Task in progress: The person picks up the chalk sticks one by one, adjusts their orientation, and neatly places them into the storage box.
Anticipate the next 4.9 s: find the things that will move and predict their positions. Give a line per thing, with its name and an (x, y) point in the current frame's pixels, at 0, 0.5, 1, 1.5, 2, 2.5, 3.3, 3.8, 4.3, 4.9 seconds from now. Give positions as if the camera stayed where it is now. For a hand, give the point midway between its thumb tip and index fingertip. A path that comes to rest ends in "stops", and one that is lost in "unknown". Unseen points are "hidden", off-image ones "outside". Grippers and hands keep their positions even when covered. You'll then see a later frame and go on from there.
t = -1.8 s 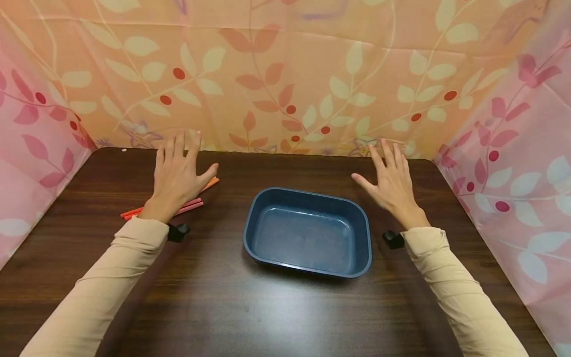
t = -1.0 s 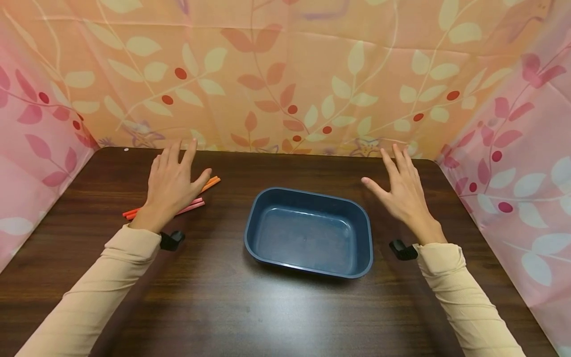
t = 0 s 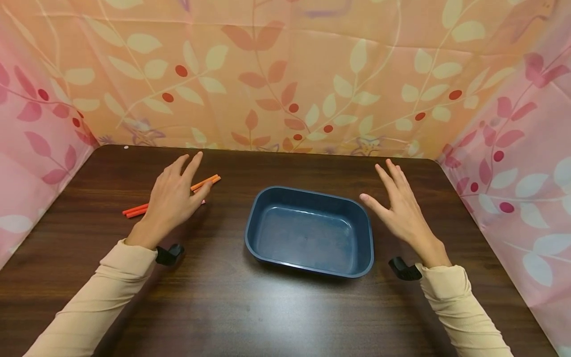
pink chalk stick: (189, 207) (189, 207) (189, 207) (189, 207) (189, 207) (189, 207) (190, 208) (194, 207) (202, 202) (215, 202)
left hand: (203, 168) (202, 176) (199, 186) (197, 197) (193, 205) (191, 209) (191, 207) (195, 207) (200, 204) (214, 204)
right hand: (369, 181) (362, 192) unknown

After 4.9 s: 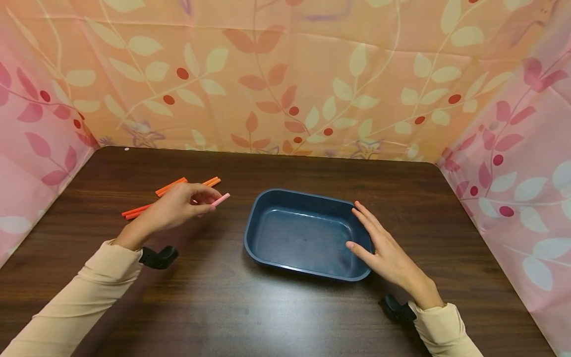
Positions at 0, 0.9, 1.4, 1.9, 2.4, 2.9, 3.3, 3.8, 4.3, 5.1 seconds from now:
pink chalk stick: (215, 203) (238, 201) (251, 204) (267, 208) (283, 212) (297, 215) (307, 216) (319, 223) (330, 227) (338, 235)
left hand: (214, 206) (239, 203) (252, 204) (270, 207) (286, 211) (302, 213) (312, 214) (325, 220) (335, 224) (342, 232)

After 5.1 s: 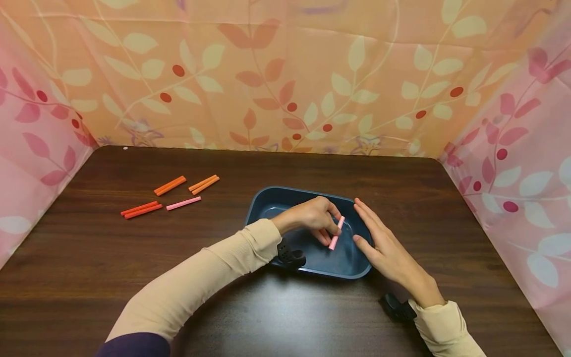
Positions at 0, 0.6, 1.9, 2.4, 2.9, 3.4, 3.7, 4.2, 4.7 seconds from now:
pink chalk stick: (337, 233) (341, 234) (346, 243) stops
left hand: (341, 230) (344, 231) (337, 219) (328, 213) (309, 198) (285, 189) (277, 188) (261, 186) (245, 188)

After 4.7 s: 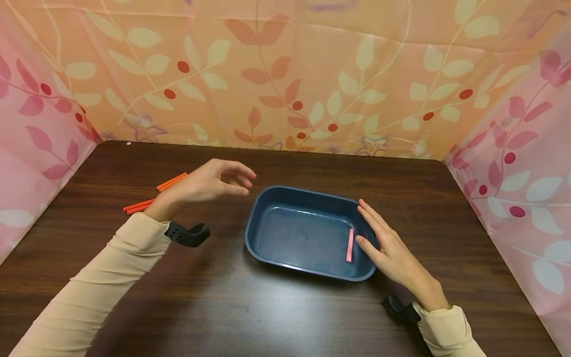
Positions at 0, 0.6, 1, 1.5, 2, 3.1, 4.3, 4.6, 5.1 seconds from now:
pink chalk stick: (186, 200) (186, 200) (186, 200) (186, 200) (186, 200) (188, 200) (203, 197) (208, 195) (220, 193)
left hand: (249, 187) (228, 190) (216, 192) (203, 197) (196, 199) (189, 199) (205, 195) (210, 193) (222, 191)

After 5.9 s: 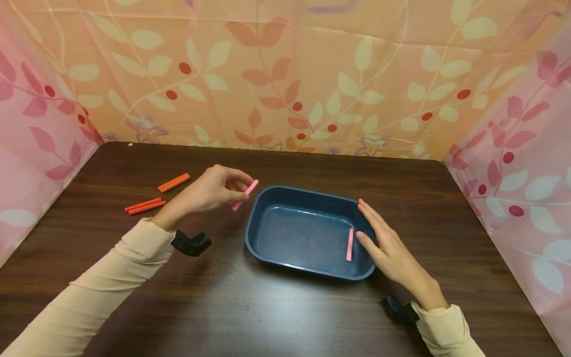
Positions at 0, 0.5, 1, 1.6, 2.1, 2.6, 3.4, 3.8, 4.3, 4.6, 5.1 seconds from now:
pink chalk stick: (245, 194) (263, 197) (280, 202) (297, 208) (311, 214) (321, 218) (325, 231) (329, 235) (338, 242) stops
left hand: (249, 193) (267, 195) (283, 200) (302, 206) (316, 211) (325, 216) (331, 228) (334, 232) (338, 229) (336, 232) (341, 239)

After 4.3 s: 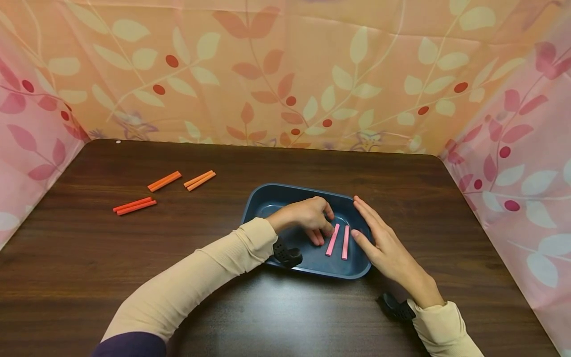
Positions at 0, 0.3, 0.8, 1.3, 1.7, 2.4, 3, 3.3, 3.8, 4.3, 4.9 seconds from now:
left hand: (334, 227) (331, 231) (337, 237) (334, 228) (327, 219) (303, 195) (277, 183) (262, 181) (242, 175) (217, 168) (205, 177)

